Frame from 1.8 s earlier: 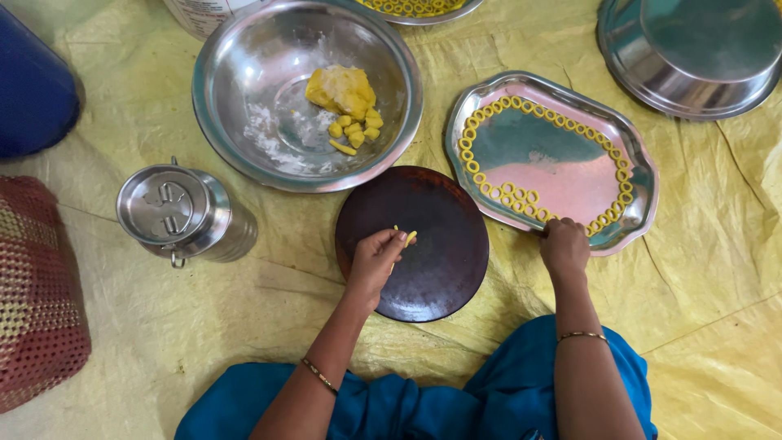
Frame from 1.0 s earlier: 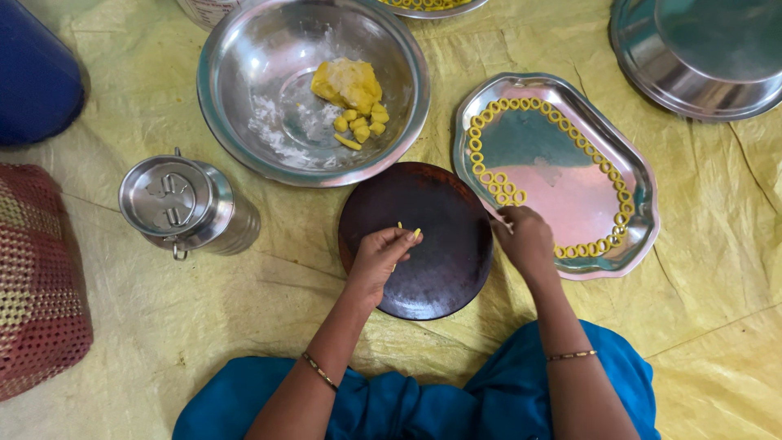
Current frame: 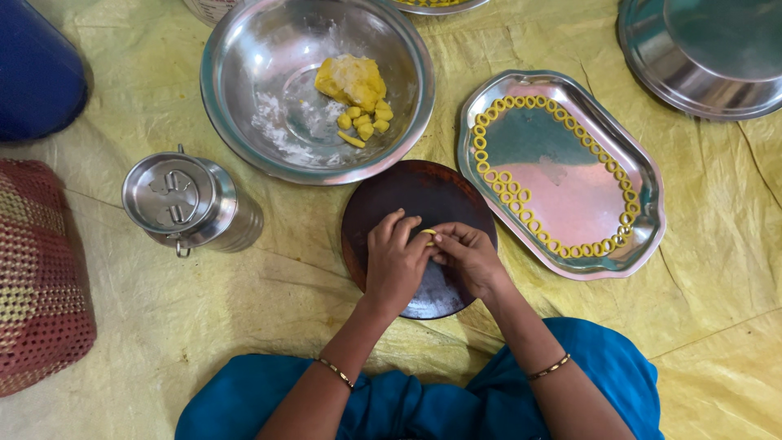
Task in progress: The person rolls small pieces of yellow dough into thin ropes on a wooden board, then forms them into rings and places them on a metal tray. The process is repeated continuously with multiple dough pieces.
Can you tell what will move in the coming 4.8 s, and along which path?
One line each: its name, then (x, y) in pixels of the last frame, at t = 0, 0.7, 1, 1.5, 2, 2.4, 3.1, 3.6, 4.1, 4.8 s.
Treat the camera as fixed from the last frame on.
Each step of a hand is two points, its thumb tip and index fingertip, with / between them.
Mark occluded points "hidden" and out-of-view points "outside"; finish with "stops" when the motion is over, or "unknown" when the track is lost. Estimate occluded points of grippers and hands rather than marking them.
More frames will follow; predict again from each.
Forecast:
small yellow dough ring: (429, 236) (544, 203) (540, 204) stops
thin yellow dough piece: (403, 228) (403, 225) (404, 226) (403, 233) (401, 246) (403, 253) (442, 234) (432, 230) (425, 235) (421, 238)
left hand: (431, 248)/(429, 234) (425, 244)/(419, 226) (427, 244)/(420, 229) (413, 234)/(409, 221) (375, 213)/(380, 209) (385, 215)/(385, 211) (421, 236)/(428, 231) (412, 228)/(416, 221) (406, 231)/(408, 224) (410, 227)/(408, 217)
right hand: (440, 235)/(433, 231) (549, 198)/(551, 191) (538, 199)/(539, 195) (548, 199)/(544, 189) (436, 223)/(427, 205) (415, 238)/(404, 227) (455, 239)/(449, 226) (463, 232)/(452, 226) (451, 227)/(445, 226) (435, 232)/(437, 224)

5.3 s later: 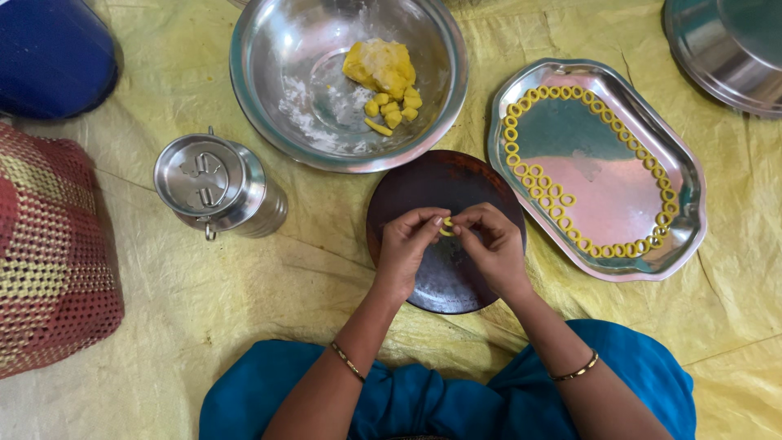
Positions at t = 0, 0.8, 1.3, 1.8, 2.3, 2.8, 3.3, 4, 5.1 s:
left hand: (442, 219)/(448, 214) (443, 222)/(451, 220) (445, 230)/(453, 236) (442, 230)/(449, 232) (435, 225)/(446, 228) stops
right hand: (459, 231)/(455, 225) (461, 229)/(465, 210) (460, 230)/(463, 208) (480, 214)/(480, 197) (462, 231)/(462, 216) stops

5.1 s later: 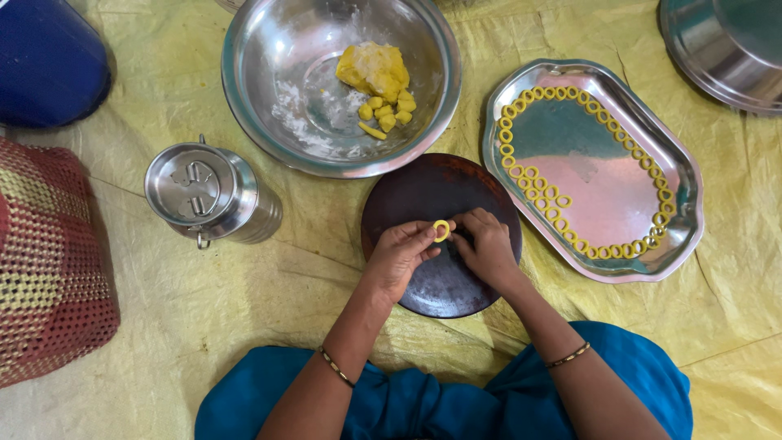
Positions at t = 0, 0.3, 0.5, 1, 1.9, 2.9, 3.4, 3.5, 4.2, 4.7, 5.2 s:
thin yellow dough piece: (440, 230) (439, 226) (436, 236) (431, 244) (438, 231) stops
left hand: (432, 229)/(442, 229) (432, 230)/(441, 232) (430, 228)/(437, 238) (432, 228)/(431, 245) (433, 228)/(442, 231) (431, 228)/(440, 229) (428, 223)/(438, 229) (430, 226)/(438, 233) (428, 225)/(438, 232) (434, 230)/(441, 227) (439, 235)/(444, 226)
right hand: (452, 237)/(454, 223) (454, 237)/(453, 224) (454, 238)/(452, 225) (455, 240)/(452, 224) (465, 225)/(460, 212) (454, 239)/(439, 223) (471, 221)/(472, 203) (476, 217)/(474, 205) (462, 226)/(459, 217) stops

